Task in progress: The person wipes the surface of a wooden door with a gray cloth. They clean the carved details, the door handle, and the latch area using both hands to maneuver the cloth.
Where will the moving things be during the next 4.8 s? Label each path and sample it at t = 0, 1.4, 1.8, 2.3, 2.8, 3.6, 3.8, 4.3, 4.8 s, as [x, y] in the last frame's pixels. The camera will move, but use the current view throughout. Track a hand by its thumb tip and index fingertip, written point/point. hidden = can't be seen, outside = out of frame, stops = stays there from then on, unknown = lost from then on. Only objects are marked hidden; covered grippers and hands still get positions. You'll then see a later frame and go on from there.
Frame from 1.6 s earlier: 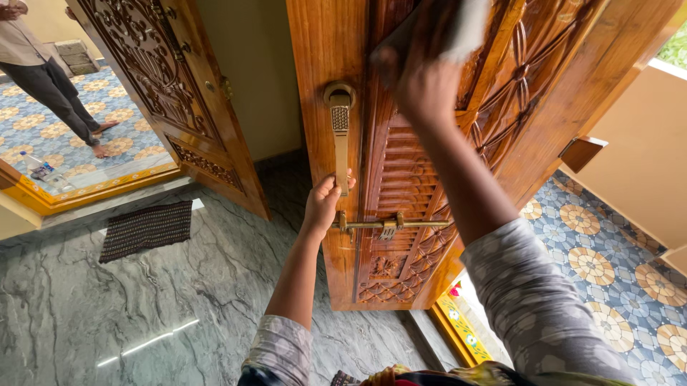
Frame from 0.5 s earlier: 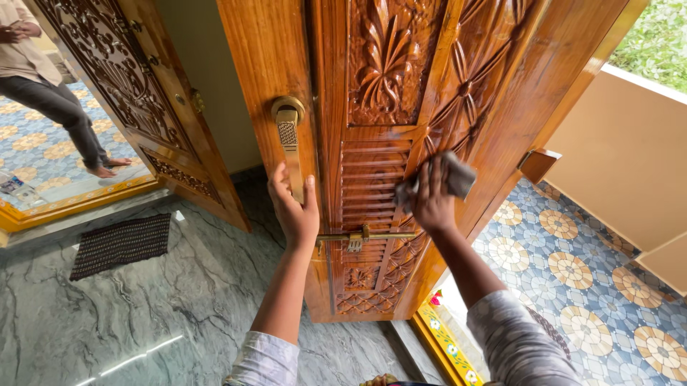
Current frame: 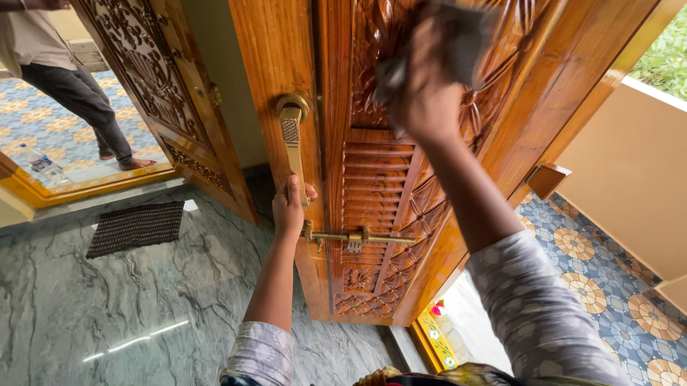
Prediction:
gray cloth: [445, 48] [413, 135] [352, 128] [370, 130] [455, 101] [436, 190] [468, 177] [466, 183] [462, 204]
left hand: [292, 176]/[310, 190] [290, 187]/[312, 199] [296, 183]/[301, 183] [316, 128]/[297, 95] [324, 117]/[309, 81] [434, 168]/[429, 157] [433, 155]/[429, 156] [456, 152]/[455, 161] [454, 196]/[453, 168]
right hand: [391, 76]/[424, 28] [402, 131]/[401, 109] [346, 136]/[335, 114] [375, 139]/[367, 106] [440, 107]/[458, 75] [443, 171]/[442, 147] [484, 153]/[475, 141] [504, 143]/[482, 141] [468, 167]/[452, 158]

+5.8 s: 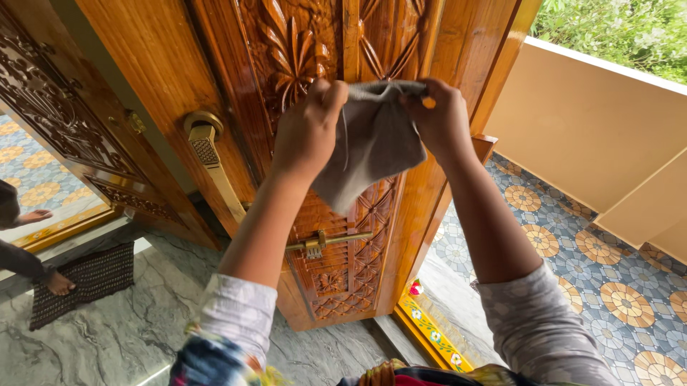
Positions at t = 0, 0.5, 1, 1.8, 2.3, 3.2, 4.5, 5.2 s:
gray cloth: [368, 137] [373, 59] [362, 125] [354, 131] [341, 76] [305, 91] [358, 121] [400, 70]
left hand: [334, 100]/[334, 100] [307, 80]/[308, 67] [338, 117]/[341, 88] [370, 173]/[376, 156] [340, 103]/[304, 51] [296, 101]/[275, 65] [373, 157]/[341, 106] [417, 103]/[386, 46]
right hand: [405, 98]/[411, 86] [322, 79]/[358, 49] [325, 148]/[326, 111] [341, 158]/[346, 135] [317, 119]/[312, 64] [298, 113]/[283, 77] [365, 146]/[385, 115] [395, 114]/[435, 62]

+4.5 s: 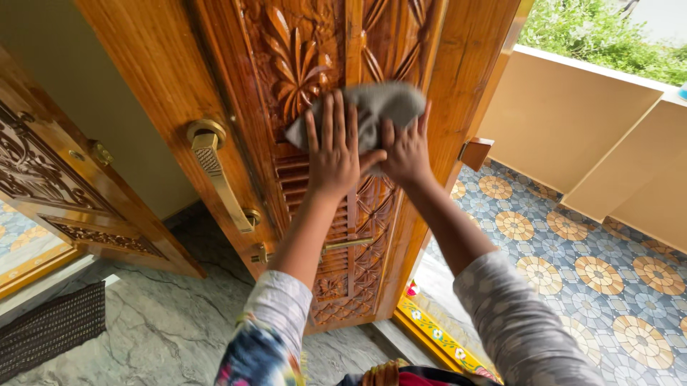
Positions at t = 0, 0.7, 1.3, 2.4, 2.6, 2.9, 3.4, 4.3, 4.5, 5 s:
gray cloth: [363, 118] [405, 64] [382, 121] [356, 86] [332, 109] [313, 154] [271, 114] [255, 110] [246, 151] [298, 127]
left hand: [384, 152]/[348, 103] [426, 96]/[392, 40] [397, 145]/[367, 102] [280, 142]/[232, 108] [247, 147]/[171, 129] [246, 172]/[174, 154] [247, 190]/[185, 161] [251, 188]/[193, 168] [248, 191]/[204, 175] [293, 159]/[278, 132]
right hand: [369, 143]/[387, 111] [400, 108]/[436, 55] [378, 160]/[391, 118] [324, 73]/[346, 13] [320, 107]/[298, 67] [284, 162]/[283, 113] [243, 109]/[235, 67] [238, 115]/[207, 89] [228, 174]/[203, 147] [301, 146]/[276, 118]

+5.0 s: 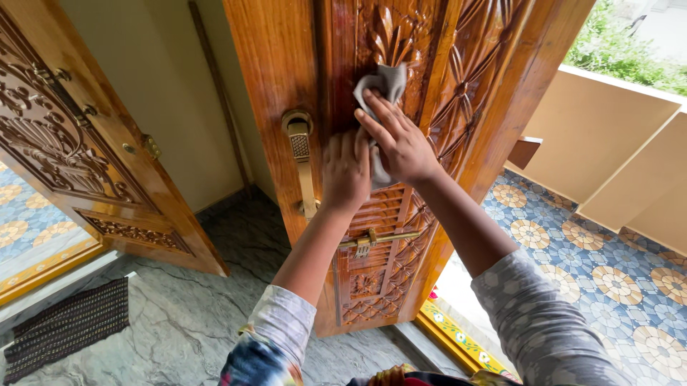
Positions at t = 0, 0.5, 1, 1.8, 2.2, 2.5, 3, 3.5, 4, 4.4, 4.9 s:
gray cloth: [380, 116] [332, 149] [304, 157] [312, 200] [310, 139] [317, 207] [309, 156] [305, 152] [313, 202] [305, 169] [310, 185]
left hand: [371, 146]/[360, 121] [281, 111]/[284, 109] [311, 181]/[306, 181] [307, 217]/[305, 206] [306, 162]/[295, 146] [316, 216]/[308, 194] [305, 175]/[298, 167] [311, 183]/[290, 160] [315, 217]/[303, 196] [303, 179]/[297, 168] [299, 189]/[297, 179]
right hand: [379, 135]/[363, 106] [367, 127]/[374, 124] [321, 192]/[322, 185] [324, 214]/[326, 199] [318, 157]/[317, 145] [331, 213]/[325, 197] [323, 170]/[322, 162] [319, 174]/[324, 150] [325, 210]/[328, 206] [310, 183]/[312, 169] [317, 191]/[317, 182]

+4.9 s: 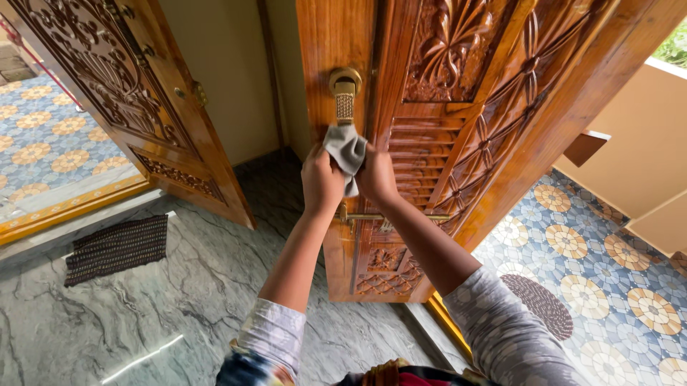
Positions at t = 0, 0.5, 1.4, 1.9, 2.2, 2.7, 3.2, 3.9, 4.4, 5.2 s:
gray cloth: [346, 152] [351, 171] [319, 119] [367, 156] [404, 152] [389, 104] [410, 50] [449, 5] [429, 79] [403, 124]
left hand: [334, 155]/[334, 144] [334, 169]/[332, 156] [355, 156]/[353, 157] [340, 156]/[328, 136] [351, 159]/[345, 154] [353, 162]/[341, 153] [354, 164]/[342, 151] [353, 163]/[339, 150] [354, 159]/[344, 155] [351, 163]/[340, 156]
right hand: [351, 160]/[353, 150] [361, 164]/[362, 150] [341, 109]/[335, 90] [351, 175]/[354, 167] [408, 150]/[417, 141] [373, 135]/[377, 116] [380, 74]/[393, 32] [445, 16]/outside [390, 107]/[438, 50] [390, 133]/[422, 111]

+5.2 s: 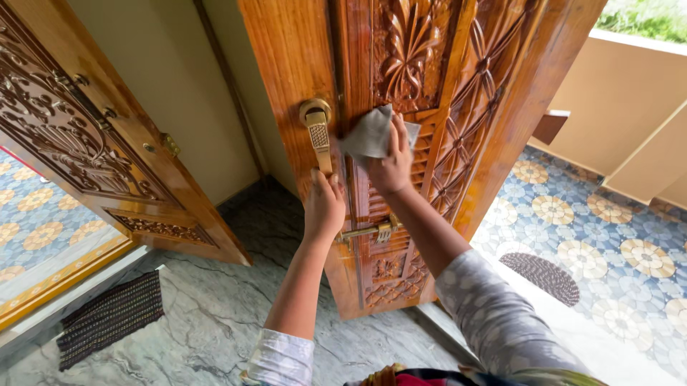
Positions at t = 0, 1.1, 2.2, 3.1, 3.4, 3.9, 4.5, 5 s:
gray cloth: [377, 133] [413, 157] [422, 168] [422, 174] [363, 185] [386, 183] [418, 196] [372, 211]
right hand: [367, 143]/[393, 118] [389, 154]/[405, 141] [419, 175]/[437, 152] [416, 169]/[429, 158] [378, 194]/[380, 176] [387, 196]/[401, 179] [426, 197]/[427, 188] [385, 214]/[384, 204]

